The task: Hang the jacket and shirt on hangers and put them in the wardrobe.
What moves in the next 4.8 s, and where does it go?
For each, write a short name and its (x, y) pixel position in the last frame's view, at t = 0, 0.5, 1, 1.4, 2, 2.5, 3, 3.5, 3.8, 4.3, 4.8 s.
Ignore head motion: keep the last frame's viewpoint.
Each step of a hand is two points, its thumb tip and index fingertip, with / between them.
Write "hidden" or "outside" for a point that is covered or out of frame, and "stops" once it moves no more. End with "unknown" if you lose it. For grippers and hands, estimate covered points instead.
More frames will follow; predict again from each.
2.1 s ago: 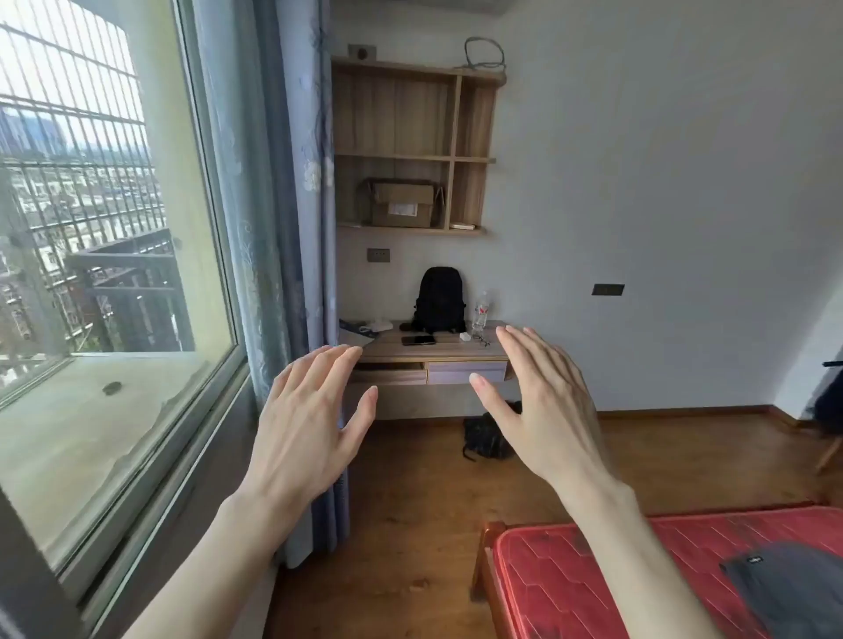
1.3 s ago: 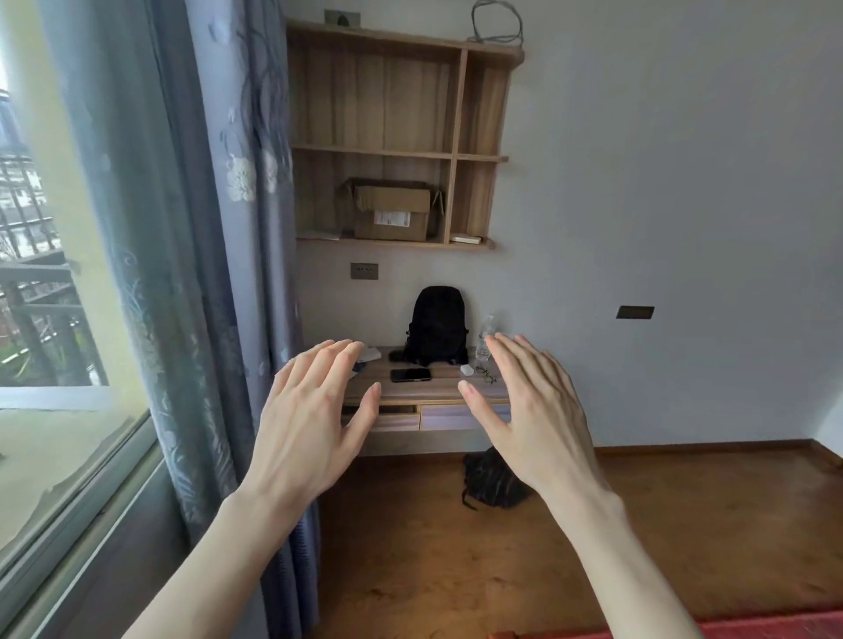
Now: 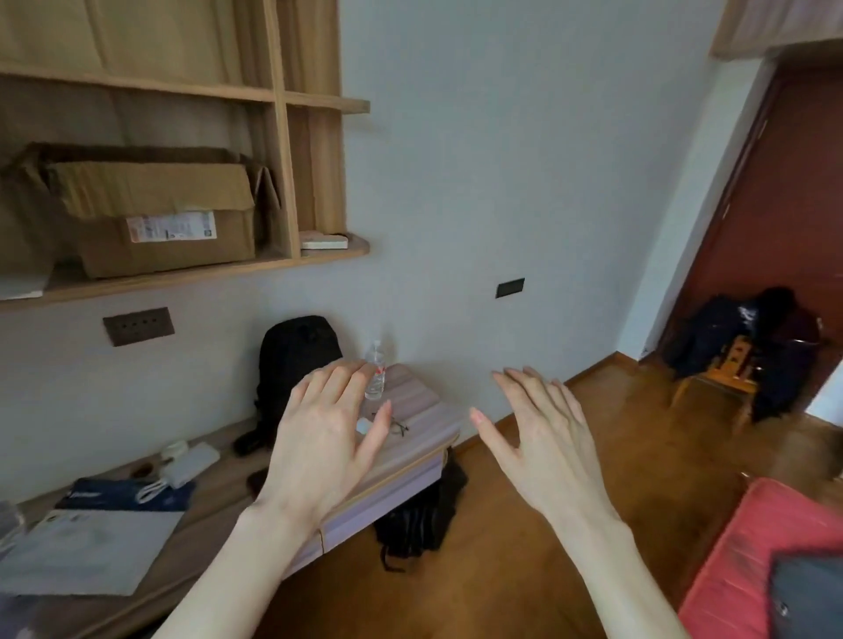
left hand: (382, 403)/(370, 374) (484, 329)/(477, 313) (575, 302)/(571, 293) (626, 271)/(626, 265) (687, 261)/(686, 259) (739, 252)/(735, 252) (753, 248)/(750, 248) (765, 241)/(765, 239) (775, 249)/(774, 249) (790, 265)/(786, 266) (782, 282)/(780, 278)
right hand: (480, 411)/(499, 379) (566, 343)/(589, 333) (654, 327)/(683, 320) (695, 287)/(724, 286) (744, 275)/(773, 277) (784, 262)/(808, 261) (791, 254)/(808, 253) (797, 244)/(815, 244) (809, 251)/(826, 253) (819, 269)/(831, 274) (808, 285)/(817, 294)

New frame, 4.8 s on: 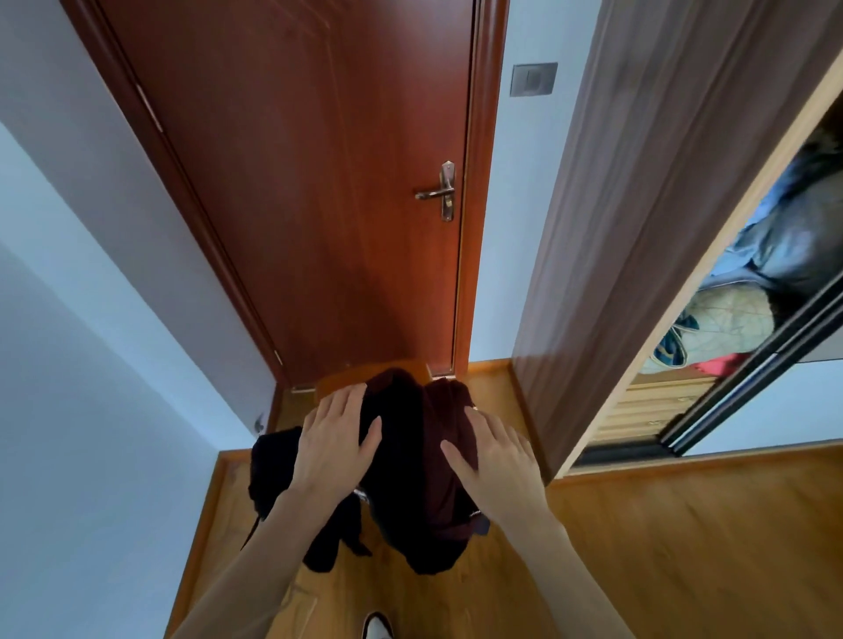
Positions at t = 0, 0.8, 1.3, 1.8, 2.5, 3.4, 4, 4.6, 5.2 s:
maroon jacket with black lining: (421, 474) (398, 450) (391, 366) (481, 289) (750, 230) outside outside outside outside
left hand: (376, 418)/(362, 388) (367, 345)/(354, 356) (390, 195)/(376, 222) (506, 60)/(478, 104) outside/(753, 34) outside outside outside outside
right hand: (447, 437)/(465, 410) (393, 371)/(407, 359) (423, 319)/(422, 325) (789, 59)/(762, 94) unknown

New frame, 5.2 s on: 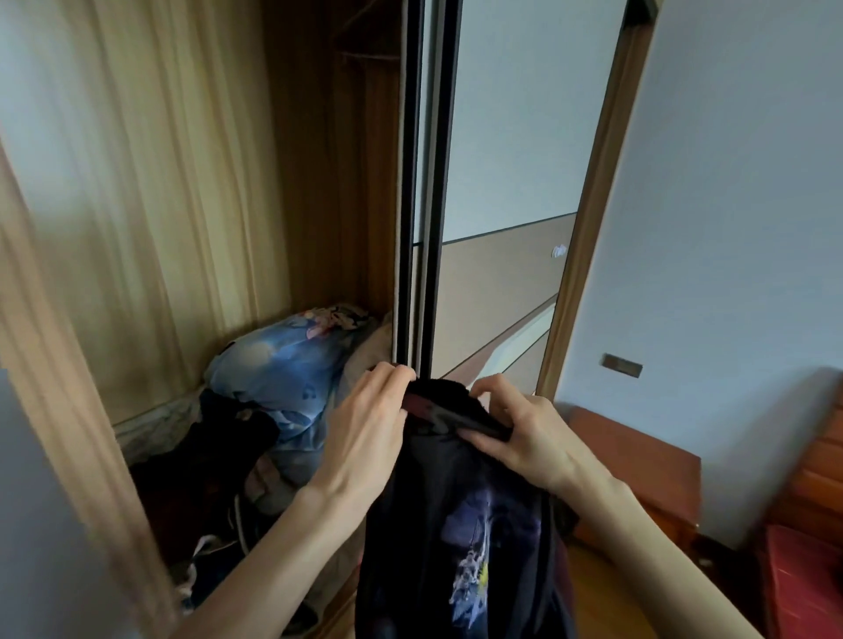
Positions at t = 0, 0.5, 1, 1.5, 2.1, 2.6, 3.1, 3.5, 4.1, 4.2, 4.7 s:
maroon jacket with black lining: (461, 527) (413, 469) (400, 430) (372, 344) (344, 298) (345, 317) (353, 304) (364, 285) (350, 228) (343, 220) (276, 167)
white sliding wardrobe door with brown stripes: (504, 270) (504, 270) (504, 270) (504, 270) (520, 203) (524, 202) (536, 193) (551, 183) (553, 107) (553, 107) hidden
left hand: (398, 417)/(415, 386) (383, 366)/(395, 333) (351, 336)/(327, 349) (340, 186)/(303, 237) (343, 150)/(310, 191) (337, 193)/(309, 232) (343, 201)/(324, 235) (351, 183)/(335, 215) (330, 120)/(319, 155) (322, 103)/(311, 139) (259, 13)/(231, 41)
right hand: (464, 426)/(474, 401) (422, 426)/(417, 403) (395, 319)/(419, 338) (382, 219)/(404, 248) (379, 238)/(394, 238) (393, 231)/(405, 234) (416, 224)/(425, 228) (437, 221)/(446, 227) (422, 176)/(427, 190) (403, 129)/(403, 147) outside

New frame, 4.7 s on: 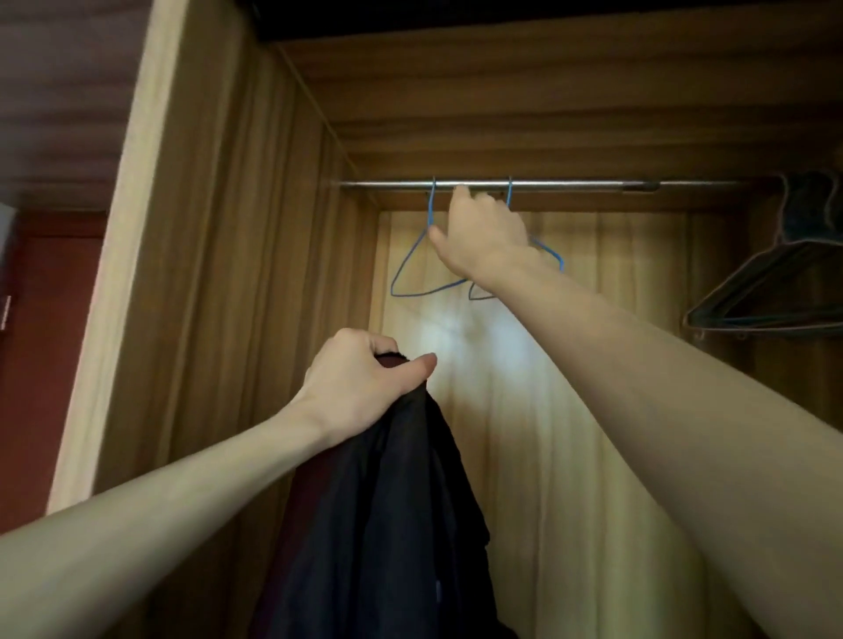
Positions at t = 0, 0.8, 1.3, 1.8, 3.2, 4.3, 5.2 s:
maroon jacket with black lining: (389, 527) (309, 515) outside outside hidden hidden hidden
blue wire hanger: (427, 261) (399, 296) (488, 478) outside outside outside outside
left hand: (432, 355)/(380, 389) (392, 372)/(351, 392) (348, 479)/(335, 494) (335, 582)/(291, 552) outside outside unknown
right hand: (436, 223)/(461, 206) (390, 281)/(405, 286) (473, 404)/(462, 413) outside outside outside outside

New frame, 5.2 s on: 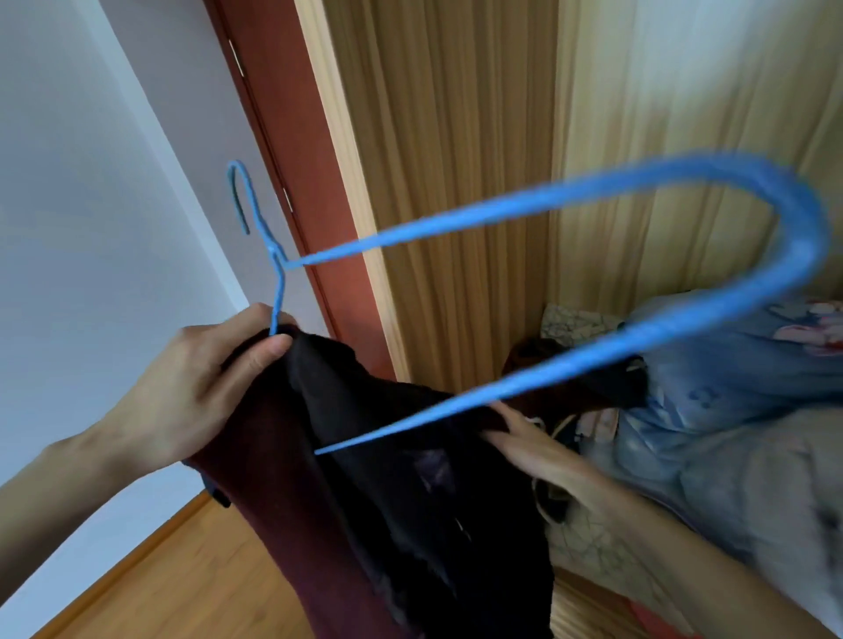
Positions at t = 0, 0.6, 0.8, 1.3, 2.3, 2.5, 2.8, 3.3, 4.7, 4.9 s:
maroon jacket with black lining: (395, 501) (420, 480) (428, 463) (408, 436) (396, 417) (419, 424) (442, 428) (462, 438) (674, 265) (785, 114)
blue wire hanger: (435, 310) (369, 397) (359, 353) (336, 299) (344, 272) (359, 297) (384, 313) (423, 305) outside outside
left hand: (283, 340)/(298, 342) (296, 386)/(283, 389) (291, 348)/(268, 361) (278, 311)/(279, 311) (217, 302)/(217, 263) (281, 303)/(287, 306) (314, 257)/(311, 296) (410, 290)/(387, 310) outside/(538, 65) outside
right hand: (477, 433)/(467, 419) (528, 309)/(549, 260) (538, 271)/(546, 238) (516, 269)/(516, 233) (522, 326)/(508, 279) (531, 334)/(514, 289) (531, 344)/(525, 289) (598, 334)/(587, 303) outside outside

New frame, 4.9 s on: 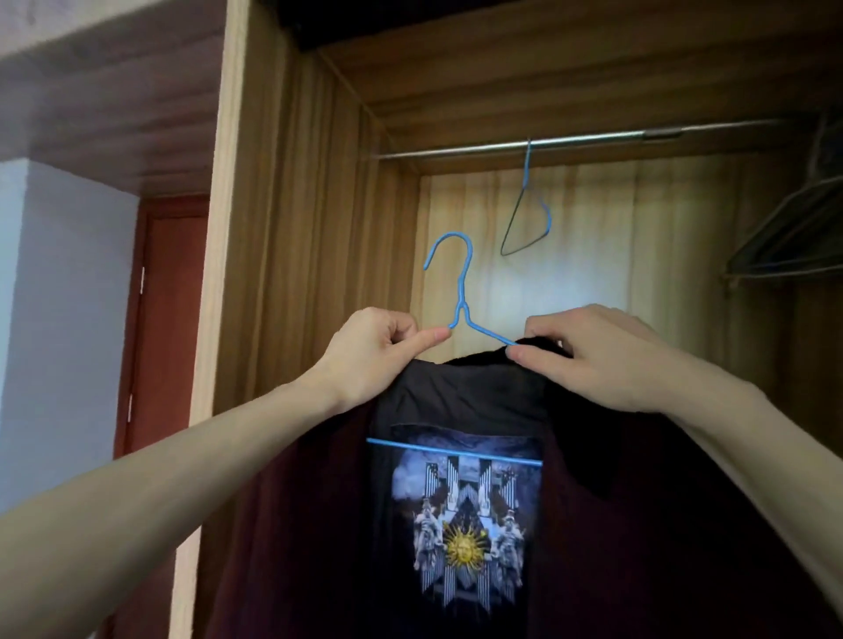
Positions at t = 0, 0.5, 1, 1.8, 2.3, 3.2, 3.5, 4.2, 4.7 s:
maroon jacket with black lining: (468, 514) (481, 431) (500, 348) (507, 313) (492, 332) (472, 404) (472, 404) (472, 404) hidden
blue wire hanger: (461, 369) (418, 284) (425, 213) (438, 192) (427, 218) (392, 217) (392, 217) hidden hidden
left hand: (447, 331)/(387, 354) (410, 258)/(375, 286) (422, 208)/(422, 216) (414, 219)/(418, 213) (415, 238)/(418, 231) (358, 278)/(356, 265) (295, 378)/(305, 352) outside outside
right hand: (510, 348)/(552, 367) (483, 278)/(508, 284) (472, 196)/(492, 187) (480, 179)/(499, 172) (460, 210)/(468, 206) (404, 258)/(417, 237) (367, 387)/(390, 351) outside outside

